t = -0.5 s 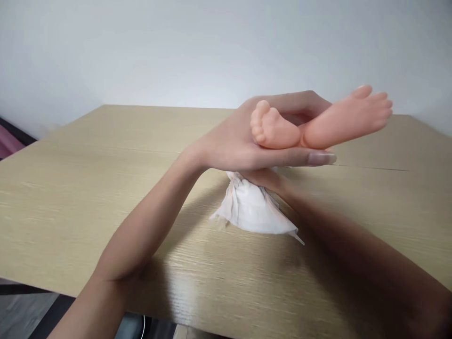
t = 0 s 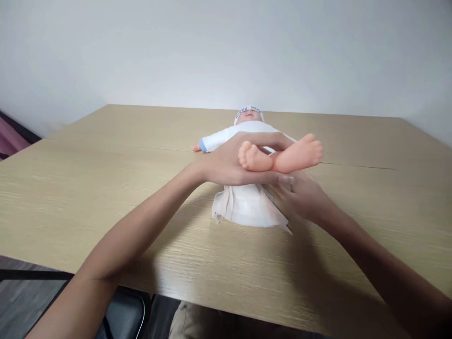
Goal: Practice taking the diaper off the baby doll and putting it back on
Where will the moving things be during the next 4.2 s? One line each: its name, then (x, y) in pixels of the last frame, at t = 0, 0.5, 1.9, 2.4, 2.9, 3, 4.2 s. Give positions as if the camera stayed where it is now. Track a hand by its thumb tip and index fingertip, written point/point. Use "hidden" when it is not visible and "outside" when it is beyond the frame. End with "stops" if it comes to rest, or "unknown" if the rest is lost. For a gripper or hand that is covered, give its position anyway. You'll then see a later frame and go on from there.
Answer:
baby doll in white outfit: (253, 139) (252, 153) (252, 149) (249, 148) (252, 172) stops
white disposable diaper: (249, 200) (252, 201) (254, 170) (249, 157) (252, 179) (252, 180) (252, 187)
left hand: (290, 183)/(296, 165) (235, 214)/(250, 195) (240, 151)/(237, 154) (241, 132)/(234, 139) (240, 149)/(234, 157) (238, 145)/(235, 155) (282, 185)/(279, 163)

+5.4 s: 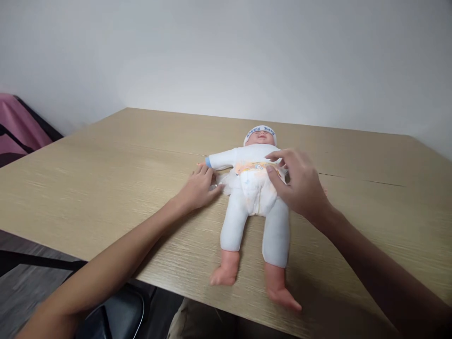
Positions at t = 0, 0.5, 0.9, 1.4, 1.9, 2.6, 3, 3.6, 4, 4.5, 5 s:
left hand: (224, 184)/(222, 175) (224, 164)/(211, 175) (244, 149)/(244, 163) (241, 160)/(235, 165) (253, 222)/(242, 224) (249, 206)/(245, 206) (247, 206)/(243, 206) (247, 205)/(239, 192) (251, 201)/(247, 198) (251, 199)/(250, 196) (246, 195)/(245, 195)
right hand: (274, 168)/(268, 161) (233, 178)/(234, 169) (241, 164)/(241, 146) (259, 156)/(249, 145) (269, 225)/(268, 226) (260, 213)/(258, 209) (259, 210)/(262, 206) (262, 210)/(271, 202) (262, 206)/(270, 202) (260, 209)/(264, 206) (261, 204)/(263, 204)

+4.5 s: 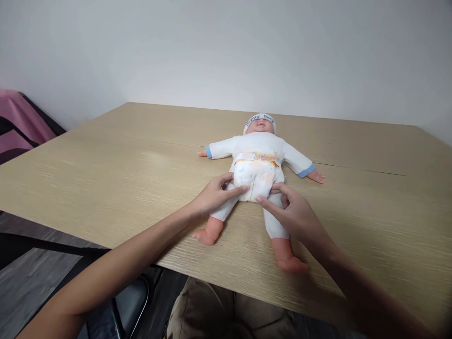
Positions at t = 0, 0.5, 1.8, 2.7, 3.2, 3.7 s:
baby doll in white outfit: (257, 163) (257, 163) (272, 174) outside outside outside
white disposable diaper: (256, 177) (255, 178) (280, 191) (280, 191) outside outside
left hand: (250, 186)/(249, 183) (245, 181)/(245, 183) (236, 155)/(221, 148) outside outside outside
right hand: (258, 195)/(263, 193) (259, 191)/(262, 192) (289, 157)/(287, 152) outside/(246, 337) outside outside

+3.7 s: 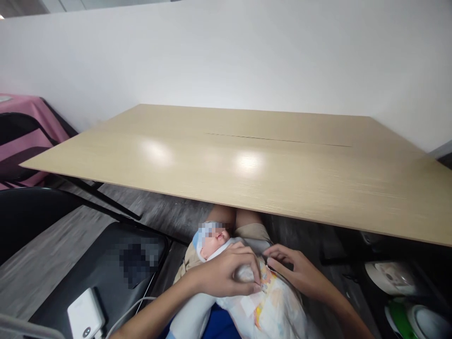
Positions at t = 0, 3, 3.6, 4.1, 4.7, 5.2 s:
baby doll in white outfit: (244, 287) (237, 283) (238, 282) (237, 282) (238, 286) (239, 296)
white disposable diaper: (272, 306) (251, 225) stops
left hand: (264, 295)/(259, 285) outside/(290, 314) outside/(293, 310) outside/(293, 311) outside/(286, 335) (194, 311)/(191, 281)
right hand: (267, 258)/(263, 257) (258, 241)/(264, 231) unknown

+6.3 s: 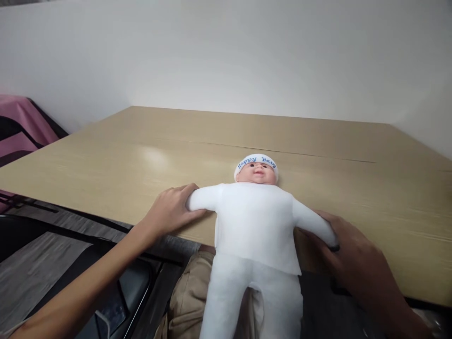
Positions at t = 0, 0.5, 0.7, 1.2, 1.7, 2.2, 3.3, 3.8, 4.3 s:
baby doll in white outfit: (256, 254) (256, 179) (255, 165) (255, 152) (254, 141) stops
white disposable diaper: (251, 306) hidden hidden hidden hidden (267, 322) hidden (256, 273) (253, 250)
left hand: (208, 207)/(197, 199) (222, 158)/(213, 154) (225, 148)/(216, 144) (222, 142)/(216, 134) (216, 140)/(211, 130) (266, 327)/(252, 311) outside (243, 283)/(237, 282) unknown
right hand: (312, 229)/(310, 216) (286, 166)/(292, 167) (282, 154)/(288, 156) (285, 146)/(290, 144) (290, 153)/(296, 139) (304, 299)/(300, 309) unknown

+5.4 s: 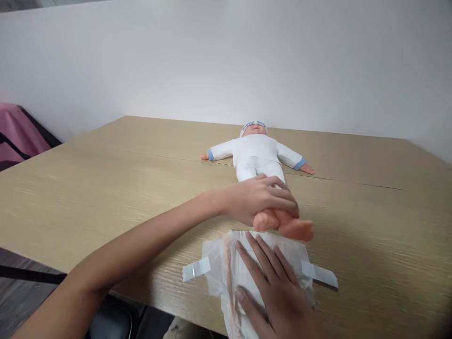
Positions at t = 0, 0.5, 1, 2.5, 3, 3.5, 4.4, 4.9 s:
baby doll in white outfit: (257, 160) (256, 154) (254, 149) (252, 158) (252, 158) (255, 176) (255, 185) (255, 185)
white disposable diaper: (254, 287) (252, 226) (248, 206) (248, 205) (251, 165) (254, 185) (253, 199) (254, 200)
right hand: (242, 286)/(236, 246) (239, 185)/(239, 171) (255, 179)/(250, 178) (270, 223)/(261, 210) (269, 147)/(272, 156) (270, 161)/(270, 174) (291, 197)/(297, 200) (300, 192)/(312, 206)

